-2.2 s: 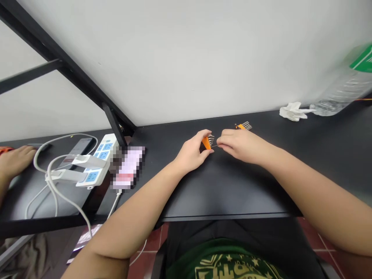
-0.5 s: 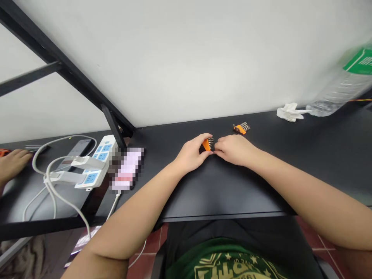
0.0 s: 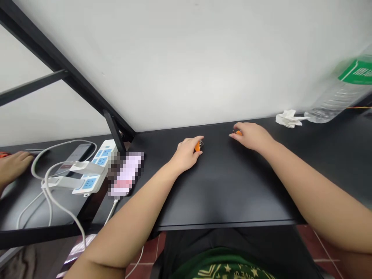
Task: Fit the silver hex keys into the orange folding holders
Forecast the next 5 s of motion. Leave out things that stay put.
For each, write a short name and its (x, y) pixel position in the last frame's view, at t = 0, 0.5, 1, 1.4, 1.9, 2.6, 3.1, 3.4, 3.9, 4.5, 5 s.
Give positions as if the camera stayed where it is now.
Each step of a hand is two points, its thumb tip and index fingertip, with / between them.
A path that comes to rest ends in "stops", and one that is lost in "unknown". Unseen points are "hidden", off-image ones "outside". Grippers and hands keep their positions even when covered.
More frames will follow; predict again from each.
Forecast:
orange hex key holder: (239, 133) (215, 148) (208, 153) (211, 157) stops
largest silver hex key: hidden hidden hidden hidden hidden (215, 147) (215, 146) (216, 145) (223, 144) stops
large silver hex key: hidden hidden hidden hidden hidden hidden (214, 148) (213, 148) (224, 149) (231, 150) (234, 151)
medium silver hex key: hidden hidden hidden hidden hidden hidden hidden (217, 148) (225, 146) (228, 147) (230, 148)
left hand: (200, 152)/(203, 139) (216, 162)/(212, 139) (217, 161)/(214, 151) (220, 166)/(215, 155) (219, 167)/(213, 157) (220, 166)/(210, 161) (220, 166)/(214, 159) (219, 167)/(213, 160) (217, 165)/(211, 159) (219, 167)/(211, 162) (219, 168)/(211, 162)
right hand: (232, 135)/(235, 132) (217, 138)/(220, 140) (214, 146)/(214, 148) (213, 153)/(218, 158) (216, 150)/(221, 156) (218, 149)/(224, 152) (219, 146)/(228, 150) (221, 142)/(230, 147) (226, 139)/(233, 143) (234, 142)/(243, 143) (233, 140)/(232, 141)

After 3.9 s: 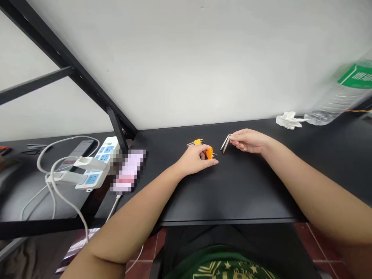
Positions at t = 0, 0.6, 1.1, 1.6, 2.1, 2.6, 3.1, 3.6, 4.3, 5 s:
large silver hex key: (226, 146) (232, 148) (235, 149) (235, 149) (235, 149) (235, 149) (235, 149) (230, 146) hidden hidden
medium silver hex key: (226, 144) (229, 145) (231, 146) (232, 145) (233, 147) (233, 147) (233, 147) (229, 145) hidden hidden
right hand: (227, 138)/(234, 142) (234, 141)/(244, 142) (234, 139)/(233, 140) (238, 139)/(237, 139) (230, 133)/(231, 133) (232, 137)/(227, 134) (242, 141)/(232, 136) (237, 145)/(232, 143) (215, 157)/(221, 162) (214, 148)/(221, 152)

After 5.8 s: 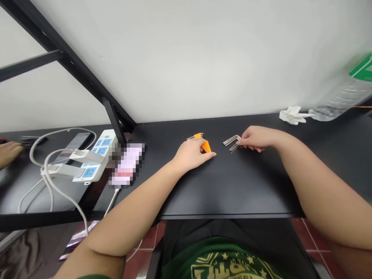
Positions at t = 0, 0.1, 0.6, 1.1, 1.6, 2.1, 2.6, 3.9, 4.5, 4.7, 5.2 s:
largest silver hex key: (230, 139) (230, 139) (230, 139) (230, 140) (233, 124) (219, 133) (220, 136) hidden (212, 138) (211, 138) hidden
large silver hex key: (231, 142) (231, 142) (231, 142) (231, 142) (231, 142) (231, 142) (231, 142) (226, 129) (217, 140) (216, 140) (213, 142)
left hand: (215, 154)/(205, 153) (215, 154)/(205, 153) (217, 156)/(206, 154) (215, 155)/(224, 145) (219, 154)/(214, 146) (218, 152)/(209, 149) (219, 154)/(211, 150) (216, 151)/(212, 133) (216, 155)/(213, 130) (215, 155)/(212, 131) (217, 155)/(215, 132)
right hand: (235, 146)/(248, 148) (238, 145)/(250, 148) (239, 144)/(236, 140) (240, 136)/(237, 137) (240, 126)/(239, 125) (229, 132)/(228, 133) (232, 134)/(225, 138) (235, 130)/(234, 130) (231, 137)/(220, 141) (225, 140)/(214, 139) (219, 146)/(208, 141)

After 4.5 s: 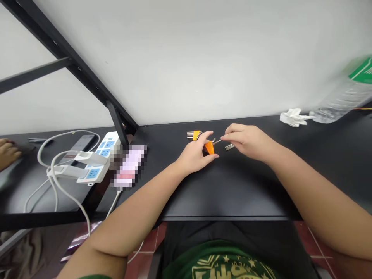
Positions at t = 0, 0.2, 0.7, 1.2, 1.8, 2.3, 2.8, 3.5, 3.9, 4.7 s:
medium silver hex key: (229, 146) hidden hidden hidden (232, 144) (222, 137) (218, 139) (216, 143) (215, 144) hidden
medium-small silver hex key: (230, 147) (230, 147) (230, 147) (230, 147) (230, 147) (230, 147) (230, 147) (233, 148) (234, 149) (219, 141)
left hand: (217, 157)/(214, 133) (216, 156)/(213, 133) (218, 157)/(216, 135) (220, 158)/(216, 146) (217, 154)/(213, 140) (216, 151)/(210, 141) (217, 151)/(210, 143) (219, 155)/(213, 143) (218, 155)/(213, 142) (216, 152)/(211, 141)
right hand: (231, 139)/(221, 143) (226, 142)/(215, 141) (220, 148)/(209, 143) (221, 145)/(215, 145) (240, 142)/(241, 144) (232, 136)/(229, 135) (227, 136)/(224, 138) (225, 143)/(219, 144) (244, 143)/(240, 144) (229, 142)/(231, 140)

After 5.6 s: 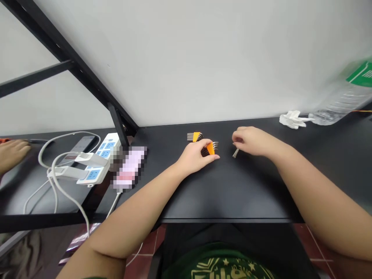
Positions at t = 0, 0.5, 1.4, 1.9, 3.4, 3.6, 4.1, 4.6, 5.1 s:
small silver hex key: (235, 153) (234, 153) (218, 148) (219, 148) (216, 151) (216, 151) hidden hidden hidden
thin silver hex key: (236, 153) (236, 153) (236, 153) (236, 153) (236, 153) (236, 153) (234, 152) (218, 143) (218, 147)
right hand: (236, 144)/(237, 146) (243, 152)/(242, 151) (228, 148)/(229, 152) (229, 147)/(230, 151) (217, 153)/(222, 155) (232, 140)/(233, 142) (237, 149)/(236, 150) (229, 142)/(232, 143) (228, 147)/(230, 148)

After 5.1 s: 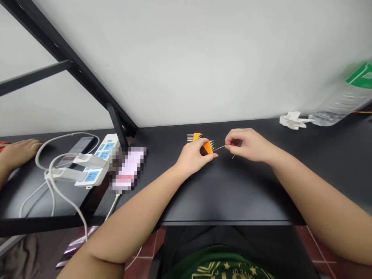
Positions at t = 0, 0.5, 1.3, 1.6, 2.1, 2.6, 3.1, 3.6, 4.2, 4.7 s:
tiny silver hex key: (233, 157) (233, 157) hidden hidden (235, 155) (217, 150) (215, 152) (216, 154) hidden hidden
right hand: (228, 147)/(231, 149) (227, 148)/(229, 150) (219, 151)/(217, 155) (217, 152)/(218, 156) (240, 154)/(233, 151) (226, 153)/(225, 155) (221, 152)/(222, 157) (221, 151)/(220, 156) (214, 148)/(217, 148) (209, 147)/(210, 148)

